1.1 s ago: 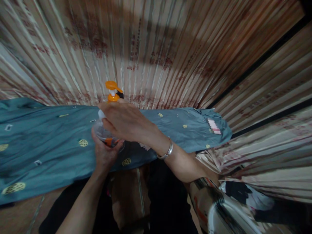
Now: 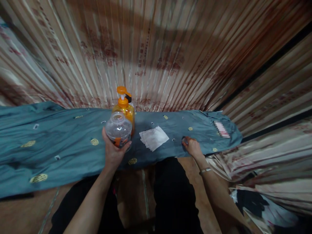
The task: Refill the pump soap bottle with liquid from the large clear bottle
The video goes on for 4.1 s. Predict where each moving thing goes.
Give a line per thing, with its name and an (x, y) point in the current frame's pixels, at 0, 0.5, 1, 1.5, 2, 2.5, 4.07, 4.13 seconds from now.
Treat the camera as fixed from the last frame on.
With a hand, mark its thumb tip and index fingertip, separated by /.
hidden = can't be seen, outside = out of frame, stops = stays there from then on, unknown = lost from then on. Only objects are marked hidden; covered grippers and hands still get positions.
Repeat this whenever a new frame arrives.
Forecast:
orange soap bottle: (125, 112) (125, 112) (122, 113) (128, 117) (138, 124) (151, 136) stops
orange pump head: (123, 96) (123, 96) (123, 96) (131, 92) (143, 100) (160, 115) (157, 115) (156, 115)
right hand: (184, 142)/(184, 139) (157, 125)/(157, 118) (116, 107)/(117, 101) (125, 103)/(127, 99) (137, 109)/(137, 105) (150, 123)/(148, 120) (149, 126)/(150, 120) (149, 128)/(149, 119)

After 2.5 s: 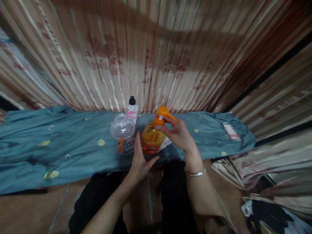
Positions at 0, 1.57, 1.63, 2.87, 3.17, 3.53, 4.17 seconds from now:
orange soap bottle: (153, 136) (154, 136) (153, 135) (155, 135) (156, 135) (160, 133) (155, 136)
left hand: (157, 155)/(138, 133) (158, 147)/(149, 137) stops
right hand: (153, 124)/(151, 122) (151, 127)/(153, 121) (151, 129)/(152, 120) (147, 127)/(156, 121) (148, 129)/(150, 117) (148, 130)/(149, 120) (147, 129)/(154, 115)

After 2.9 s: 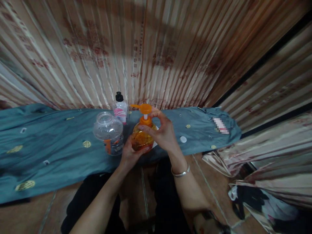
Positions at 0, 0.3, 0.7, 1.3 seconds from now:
right hand: (135, 126)/(145, 119) (136, 129)/(139, 115) (136, 129)/(138, 118) (134, 128)/(143, 113)

